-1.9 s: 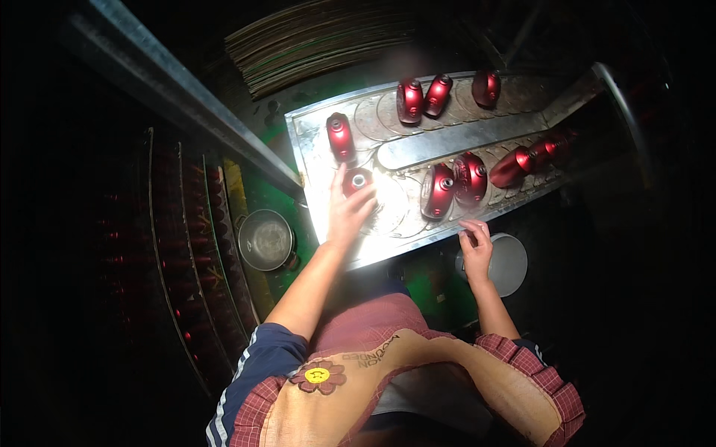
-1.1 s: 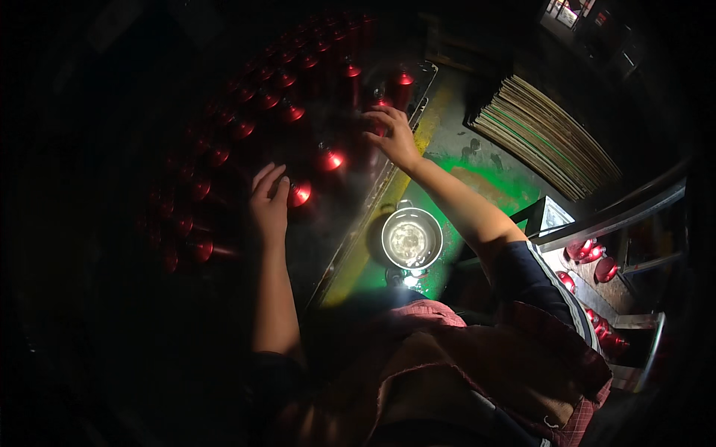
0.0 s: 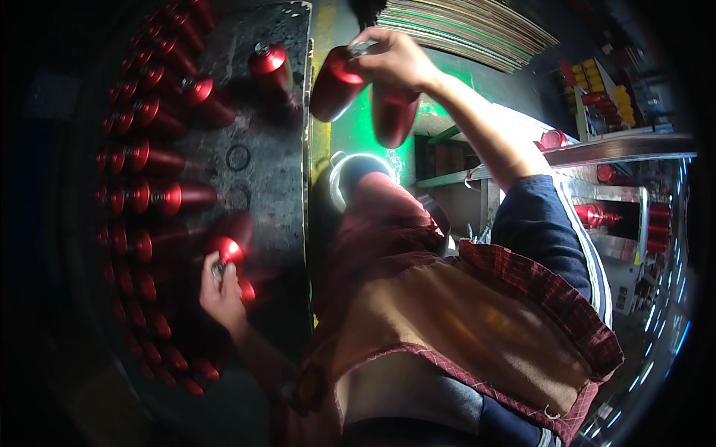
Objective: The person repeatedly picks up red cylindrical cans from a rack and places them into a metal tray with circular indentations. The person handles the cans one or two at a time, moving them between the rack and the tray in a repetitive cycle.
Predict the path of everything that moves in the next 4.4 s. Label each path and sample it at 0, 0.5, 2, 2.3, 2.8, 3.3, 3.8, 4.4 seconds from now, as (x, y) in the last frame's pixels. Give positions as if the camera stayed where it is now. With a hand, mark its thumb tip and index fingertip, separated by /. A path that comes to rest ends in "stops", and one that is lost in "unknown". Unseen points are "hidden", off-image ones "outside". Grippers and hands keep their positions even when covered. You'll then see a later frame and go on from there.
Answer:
red metal bottle: (243, 293) hidden (510, 21) (562, 100) (590, 128) (603, 216) (595, 167) (595, 167)
red metal bottle: (229, 242) (257, 194) (567, 27) (615, 104) (629, 138) stops
red metal bottle: (394, 115) (451, 46) (559, 78) (579, 107) (585, 108) (559, 114) (624, 196) (617, 202)
red metal bottle: (336, 84) (426, 20) (562, 91) (582, 128) (581, 132) (560, 151) (620, 172) (620, 172)
left hand: (229, 267)/(218, 252) (220, 208)/(220, 191) (541, 21)/(548, 26) (592, 108)/(596, 114) (622, 147)/(621, 156) (623, 234)/(621, 236) (630, 212)/(631, 216) (612, 162)/(609, 166)
right hand: (358, 62)/(354, 52) (440, 13)/(438, 9) (557, 94)/(558, 103) (576, 123)/(579, 131) (564, 131)/(567, 141) (529, 145)/(528, 159) (592, 240)/(594, 250) (570, 216)/(574, 223)

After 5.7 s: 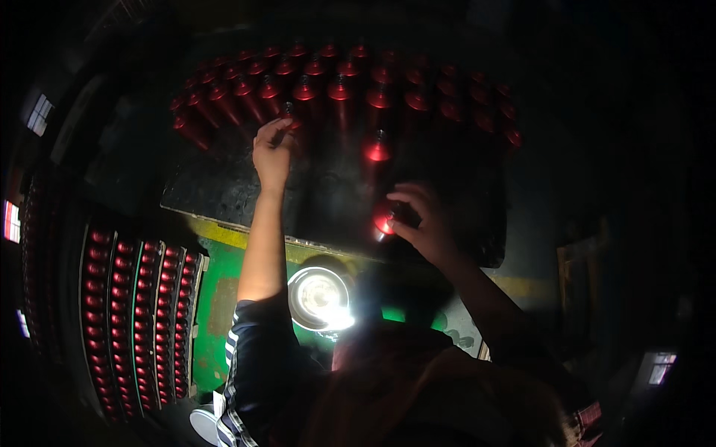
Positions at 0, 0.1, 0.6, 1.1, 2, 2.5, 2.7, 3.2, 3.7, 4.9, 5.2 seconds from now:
red metal bottle: (286, 132) (288, 119) (283, 133) (251, 278) (288, 235) (334, 184) (339, 188) (356, 347) outside outside outside
red metal bottle: (385, 221) (387, 214) (393, 202) (393, 202) (393, 202) (393, 202) (393, 202) hidden hidden hidden hidden
red metal bottle: (378, 150) (378, 150) (376, 147) (334, 125) (490, 205) (455, 198) (456, 195) (452, 197) (416, 361) (238, 438) (228, 440)
left hand: (288, 133)/(287, 120) (299, 122)/(298, 106) (294, 137)/(287, 117) (248, 272)/(260, 256) (248, 229)/(243, 212) (352, 184)/(358, 171) (362, 167)/(364, 153) (410, 245)/(411, 230) outside outside outside
right hand: (393, 226)/(392, 199) (382, 226)/(378, 203) (372, 169)/(363, 144) (382, 101)/(363, 103) (529, 186)/(524, 156) (446, 205)/(446, 184) (448, 193)/(452, 170) (460, 185)/(456, 175) (416, 370)/(403, 366) outside outside

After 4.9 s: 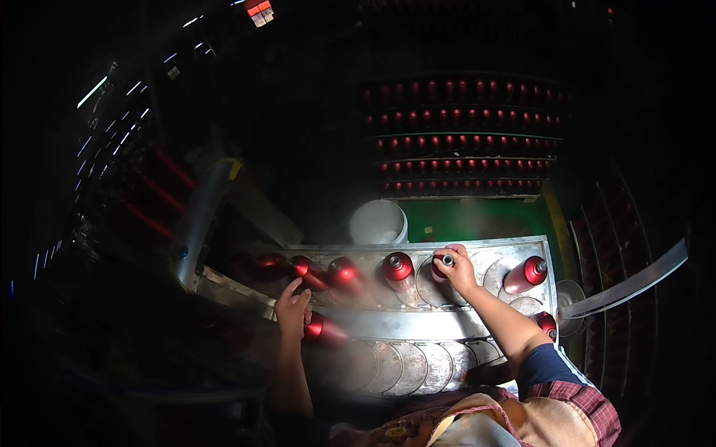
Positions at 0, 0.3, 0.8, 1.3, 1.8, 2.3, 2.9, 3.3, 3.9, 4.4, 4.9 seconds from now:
red metal bottle: (322, 330) (377, 367) (453, 377) hidden hidden hidden hidden hidden hidden hidden hidden
red metal bottle: (443, 266) (426, 253) (426, 253) hidden hidden hidden hidden hidden hidden hidden hidden
red metal bottle: hidden hidden hidden hidden hidden hidden (599, 296) (579, 285) (665, 225) stops
red metal bottle: hidden hidden hidden hidden hidden hidden (647, 317) (628, 297) (676, 256) stops
left hand: (308, 290)/(300, 278) (369, 342)/(369, 330) (451, 346)/(453, 336) (651, 332)/(656, 323) unknown
right hand: (438, 263)/(440, 253) (458, 295)/(460, 270) (604, 379)/(609, 367) unknown

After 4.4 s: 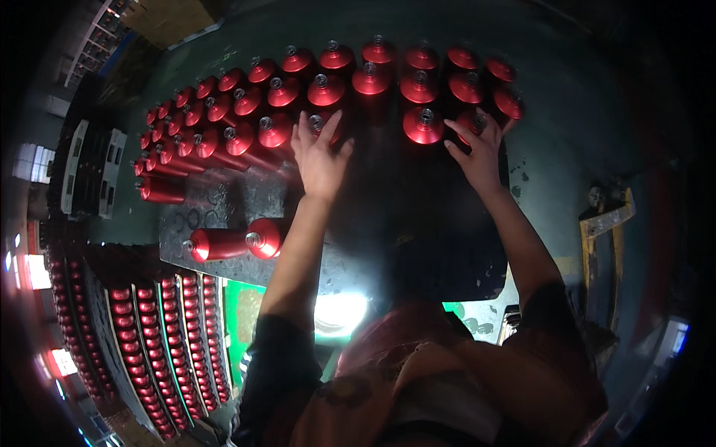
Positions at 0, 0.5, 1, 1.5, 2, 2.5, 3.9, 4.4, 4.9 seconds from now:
red metal bottle: (324, 126) (321, 283) (296, 361) (270, 339) (234, 270) stops
red metal bottle: (472, 126) (464, 238) (309, 359) (321, 322) (336, 241) stops
red metal bottle: (423, 126) (423, 126) (423, 126) (423, 126) (423, 126) (426, 124) (287, 358) (201, 278) (187, 248)
red metal bottle: (508, 105) (508, 105) (508, 105) (508, 105) (508, 105) (500, 103) (328, 354) (406, 232) (399, 227)
left hand: (348, 146)/(336, 116) (307, 292)/(291, 263) (290, 351)/(291, 338) (241, 332)/(235, 319) (245, 273)/(232, 261) (441, 146)/(442, 112) (302, 347)/(300, 336) (198, 276)/(183, 267) (185, 240)/(180, 232)
right hand: (453, 143)/(453, 121) (491, 211)/(484, 189) (294, 342)/(291, 347) (321, 297)/(311, 281) (346, 260)/(327, 244) (488, 106)/(491, 87) (317, 331)/(311, 328) (403, 241)/(388, 227) (393, 213)/(379, 202)

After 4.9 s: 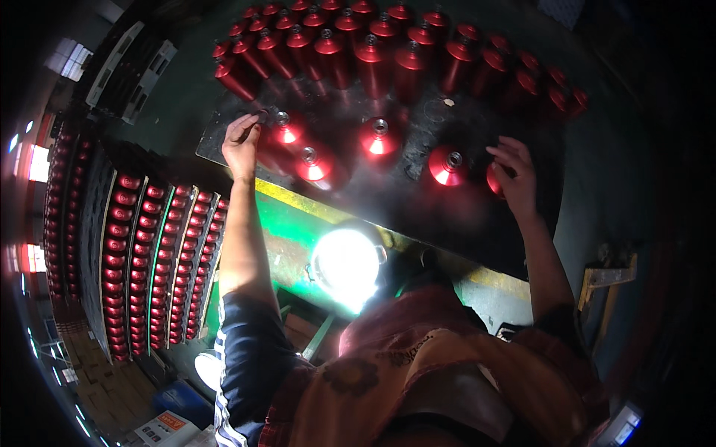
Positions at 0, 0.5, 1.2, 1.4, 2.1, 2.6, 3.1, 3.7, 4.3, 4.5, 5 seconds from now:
red metal bottle: (317, 168) (317, 168) (378, 363) (374, 411) (290, 431) (308, 413) (308, 413) (308, 413) hidden hidden hidden
red metal bottle: (447, 167) (441, 167) (430, 220) (421, 298) (314, 404) (334, 381) (334, 381) (334, 381) hidden hidden hidden
red metal bottle: (255, 140) (271, 186) (381, 425) (356, 443) outside outside (230, 443) hidden hidden hidden hidden
red metal bottle: (500, 179) (477, 210) (474, 298) (460, 373) outside outside (264, 428) (264, 428) hidden hidden hidden
red metal bottle: hidden hidden hidden hidden hidden hidden hidden hidden (457, 55) (454, 57) (447, 156)
red metal bottle: hidden hidden hidden hidden hidden hidden hidden hidden (558, 104) (552, 106) (542, 175)
left hand: (257, 130)/(255, 120) (265, 144)/(259, 128) (377, 419)/(369, 410) outside outside outside outside (307, 432)/(317, 424) (468, 71)/(468, 49) (468, 71)/(471, 51) (465, 173)/(460, 146)
right hand: (494, 168)/(490, 153) (445, 160)/(443, 145) (468, 270)/(461, 264) (449, 352)/(440, 350) outside (289, 444)/(282, 441) (372, 416)/(366, 412) (470, 347)/(472, 336) (551, 115)/(558, 98) (540, 107)/(546, 91) (565, 164)/(566, 151)

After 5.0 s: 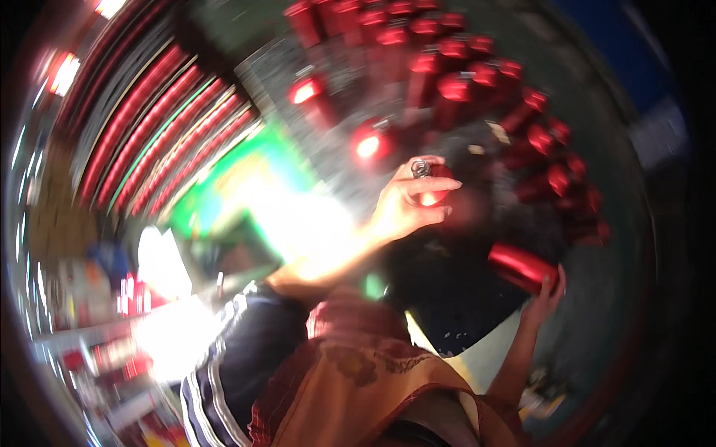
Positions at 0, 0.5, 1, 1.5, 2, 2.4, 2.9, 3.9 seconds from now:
red metal bottle: (312, 101) (312, 101) (312, 101) (312, 101) (320, 83) (320, 95) (242, 300) (111, 322)
red metal bottle: (375, 142) (375, 142) (375, 142) (375, 142) (375, 142) (389, 159) (324, 309) (110, 318)
red metal bottle: (434, 188) (273, 261) (248, 241) (313, 134) (312, 132) (272, 223) (238, 327) (121, 341)
red metal bottle: (522, 268) (351, 256) (290, 249) (421, 198) (416, 201) (412, 205) (348, 339) (120, 327)
left hand: (441, 214)/(451, 187) (269, 234)/(281, 232) (251, 226)/(267, 221) (325, 143)/(329, 121) (326, 89)/(320, 71) (328, 91)/(328, 80) (244, 313)/(242, 299) (107, 322)/(106, 317)
right hand: (549, 275)/(560, 264) (338, 223)/(329, 237) (309, 215)/(298, 213) (408, 205)/(410, 182) (415, 170)/(419, 154) (402, 167)/(402, 154) (363, 326)/(364, 314) (109, 310)/(106, 304)

